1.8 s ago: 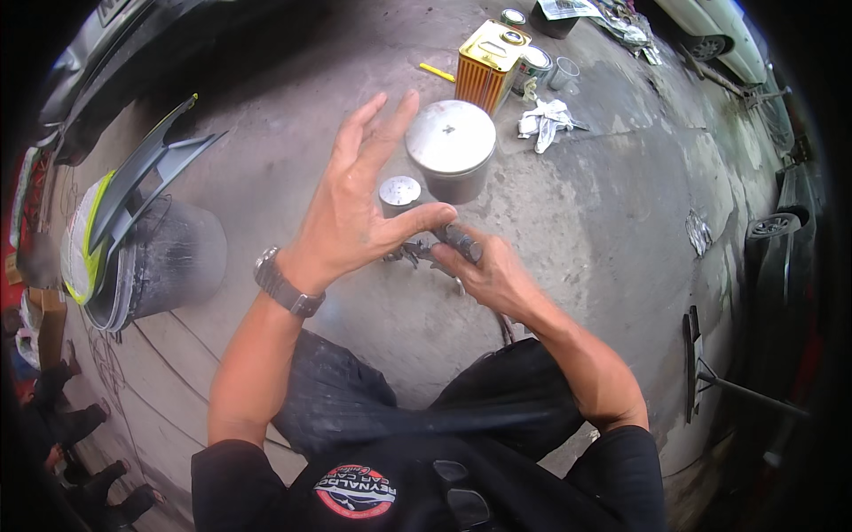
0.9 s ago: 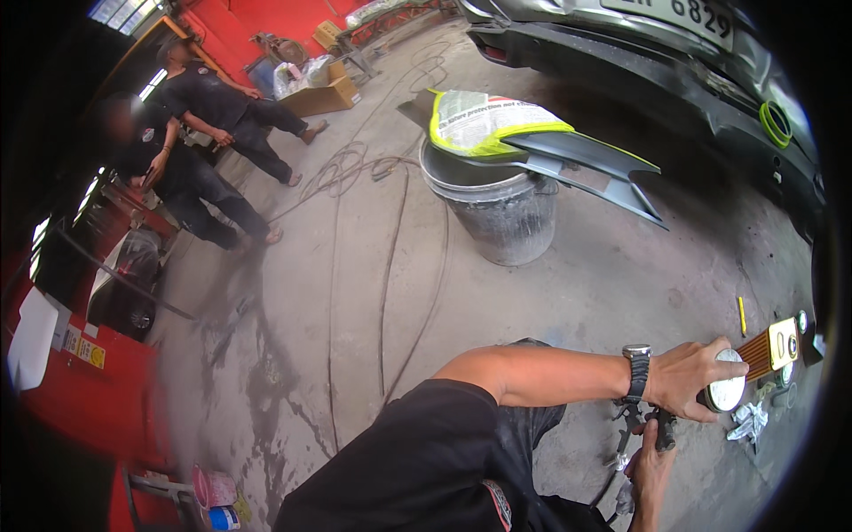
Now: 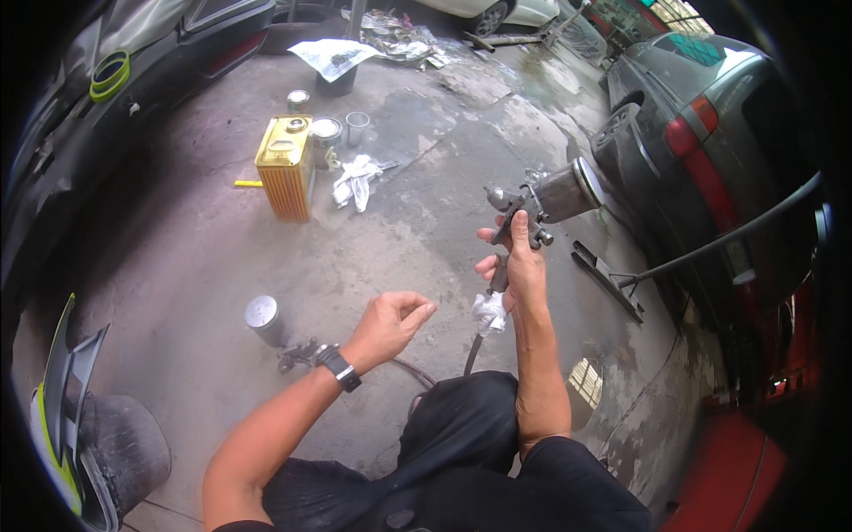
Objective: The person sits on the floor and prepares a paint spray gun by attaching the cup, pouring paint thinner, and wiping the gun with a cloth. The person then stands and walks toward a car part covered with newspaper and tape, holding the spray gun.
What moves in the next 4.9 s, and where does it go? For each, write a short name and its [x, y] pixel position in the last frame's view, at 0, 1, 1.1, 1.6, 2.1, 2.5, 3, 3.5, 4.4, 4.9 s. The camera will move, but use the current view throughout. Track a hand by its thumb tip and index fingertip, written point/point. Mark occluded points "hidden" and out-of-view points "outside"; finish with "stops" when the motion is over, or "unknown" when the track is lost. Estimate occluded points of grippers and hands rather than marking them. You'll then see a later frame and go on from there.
metal spray gun with cup: [532, 213] [552, 216] [547, 217] [539, 220] [534, 220] [534, 218] [527, 221] [537, 214] [528, 205] [515, 213]
round metal cup lid: [591, 182] [604, 186] [599, 183] [587, 179] [581, 175] [580, 174] [571, 171] [579, 167] [571, 158] [551, 160]
black air hose: [473, 356] [490, 359] [493, 359] [499, 361] [502, 361] [502, 362] [499, 365] [503, 360] [499, 348] [500, 357]
left hand: [432, 309]/[431, 309] [499, 299]/[506, 296] [499, 301]/[506, 297] [497, 303]/[505, 299] [497, 303]/[509, 302] [495, 304]/[505, 300] [503, 306]/[513, 304] [508, 296]/[520, 295] [477, 289]/[486, 280] [446, 273]/[433, 255]
right hand: [525, 210]/[501, 224] [558, 219]/[515, 232] [550, 219]/[513, 234] [524, 223]/[506, 244] [517, 226]/[502, 247] [515, 226]/[500, 249] [510, 230]/[503, 249] [519, 219]/[511, 233] [508, 215]/[500, 233] [491, 227]/[489, 246]

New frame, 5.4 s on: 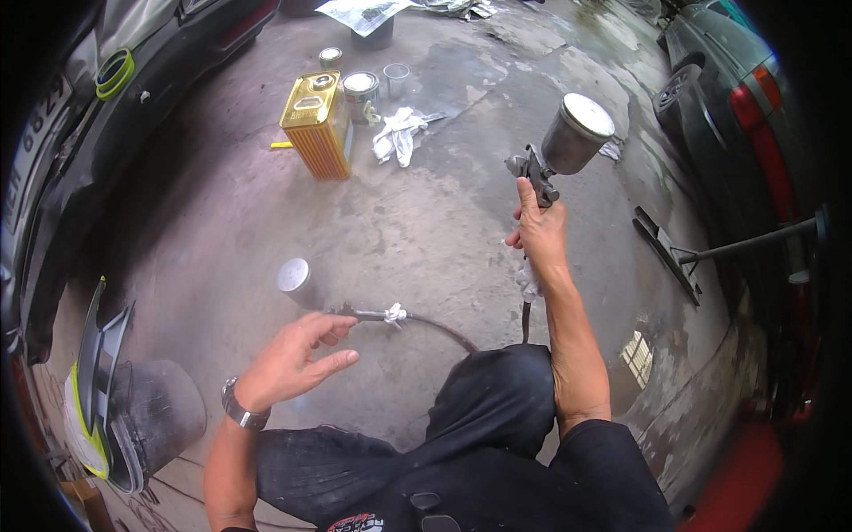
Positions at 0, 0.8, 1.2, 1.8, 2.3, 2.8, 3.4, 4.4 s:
metal spray gun with cup: [549, 166] [514, 184] [466, 219] [334, 289] [371, 241] [355, 249] [360, 258] [369, 250]
round metal cup lid: [588, 114] [556, 112] [490, 128] [318, 221] [364, 161] [335, 177] [327, 191] [363, 155]
black air hose: [526, 323] [511, 345] [513, 348] hidden hidden hidden hidden [473, 349]
left hand: [357, 359]/[351, 324] [384, 326]/[385, 293] [385, 332]/[388, 302] [363, 321]/[349, 306] [365, 275]/[365, 248] [373, 273]/[368, 252] [376, 278]/[384, 265] [289, 253]/[315, 249]
right hand: [522, 178]/[516, 203] [524, 202]/[490, 210] [472, 242]/[459, 248] [363, 326]/[368, 332] [407, 221]/[367, 273] [394, 247]/[381, 301] [388, 267]/[394, 309] [413, 235]/[381, 290]

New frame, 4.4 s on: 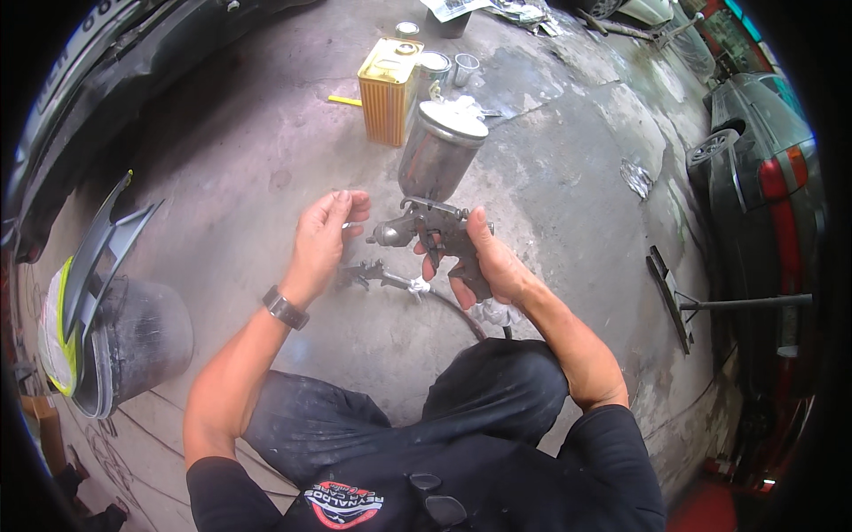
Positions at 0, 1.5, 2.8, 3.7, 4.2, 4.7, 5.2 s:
metal spray gun with cup: [431, 210] [450, 200] [418, 232] [498, 183] [532, 198] [780, 355] hidden
round metal cup lid: [453, 120] [473, 119] [415, 175] [539, 119] [529, 136] [775, 310] hidden
black air hose: [507, 331] [509, 326] hidden hidden [524, 456] [631, 467] [714, 460]
left hand: [343, 192]/[366, 198] [289, 175]/[303, 166] [351, 190]/[373, 195] [390, 254]/[392, 244] [409, 308]/[407, 300] [561, 497]/[544, 483] [751, 425]/[720, 415]
right hand: [483, 205]/[427, 254] [449, 220]/[444, 230] [423, 278]/[420, 238] [478, 211]/[473, 226] [534, 260]/[546, 224] [790, 416]/[769, 381] unknown

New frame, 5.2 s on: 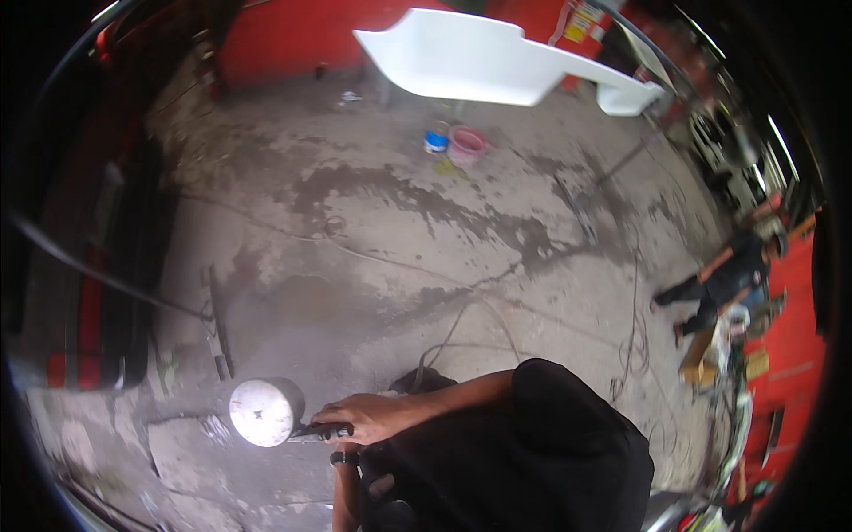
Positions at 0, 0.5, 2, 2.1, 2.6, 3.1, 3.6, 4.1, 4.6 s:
metal spray gun with cup: [290, 423] [243, 378] [424, 351] [427, 355] [385, 384] [363, 375] [511, 506] outside outside
round metal cup lid: [261, 412] [219, 324] [506, 330] [502, 331] [429, 350] [375, 331] outside outside outside
black air hose: [403, 422] [377, 414] [343, 393] [348, 384] [265, 306] [271, 327] [278, 346] [369, 439] [390, 457]
left hand: [372, 415]/[370, 411] [374, 399]/[381, 419] [287, 333]/[286, 338] [282, 330]/[281, 334] [266, 265]/[262, 272] [244, 323]/[244, 323] [275, 314]/[274, 326] [291, 343]/[286, 343] [353, 331]/[351, 338]
right hand: [339, 442]/[315, 422] [273, 434]/[275, 393] [373, 375]/[381, 347] [375, 385]/[398, 349] [359, 419]/[403, 380] [346, 429]/[377, 386] [470, 509]/[481, 493] outside outside

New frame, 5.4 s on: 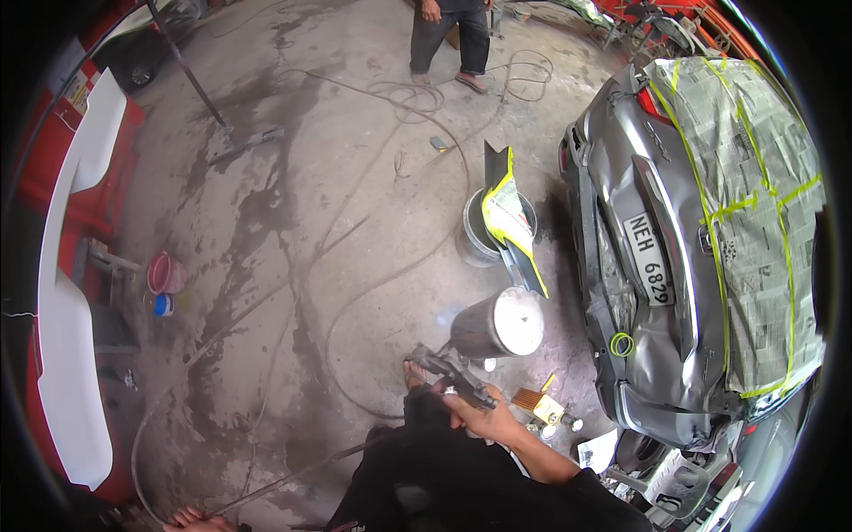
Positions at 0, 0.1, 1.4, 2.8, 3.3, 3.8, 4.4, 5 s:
metal spray gun with cup: [463, 359] [463, 359] [341, 421] [452, 470] [463, 424] [475, 408] [489, 419] [522, 439]
round metal cup lid: [518, 321] [519, 324] [321, 393] [497, 487] [496, 441] [509, 428] stops
black air hose: [280, 481] [283, 475] [313, 463] [414, 440] [417, 419] [420, 417] hidden hidden
left hand: [162, 513]/[161, 499] [161, 521]/[160, 509] [256, 480]/[251, 479] [447, 481]/[445, 469] [458, 438]/[455, 426] [468, 418]/[469, 409] [484, 429]/[488, 421] [515, 448]/[517, 434]
right hand: [459, 395]/[452, 388] [450, 398]/[442, 388] [362, 447]/[350, 414] [482, 499]/[506, 476] [489, 449]/[506, 434] [502, 430]/[518, 424] [471, 437]/[476, 427] [502, 440]/[513, 439]

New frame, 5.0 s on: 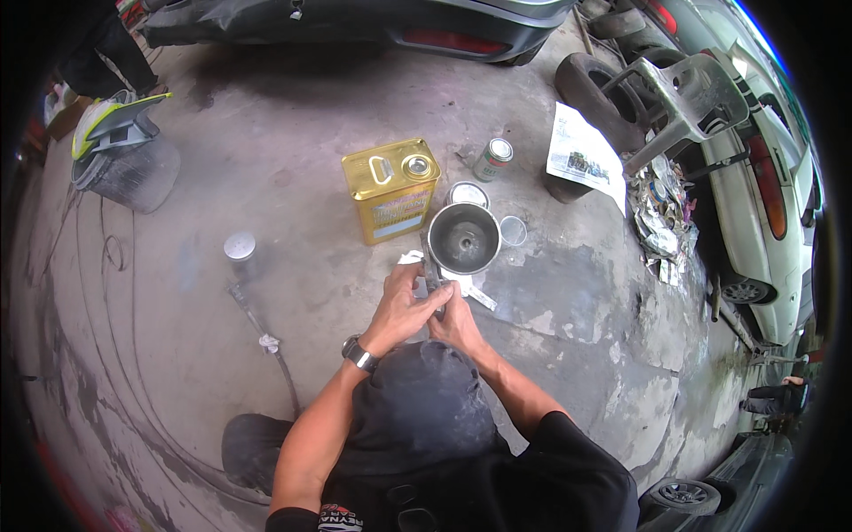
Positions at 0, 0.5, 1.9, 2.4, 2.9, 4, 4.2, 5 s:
metal spray gun with cup: [445, 263] [287, 268] [359, 310] [355, 310] [353, 296] [345, 273] [338, 265] [338, 265]
metal spray gun with cup: [241, 275] [241, 275] [241, 275] [241, 275] [239, 280] [244, 277] [243, 276] [280, 311]
left hand: [447, 292]/[424, 270] [347, 316]/[345, 310] [277, 351]/[281, 343] [239, 295]/[231, 316] [241, 283]/[232, 310] [247, 282]/[231, 304] [249, 283]/[245, 295] [291, 337]/[276, 327]
right hand: [426, 309]/[439, 284] [342, 299]/[337, 291] [401, 350]/[396, 320] [389, 338]/[393, 331] [395, 319]/[403, 298] [385, 297]/[390, 278] [388, 289]/[396, 265] [315, 316]/[300, 263]

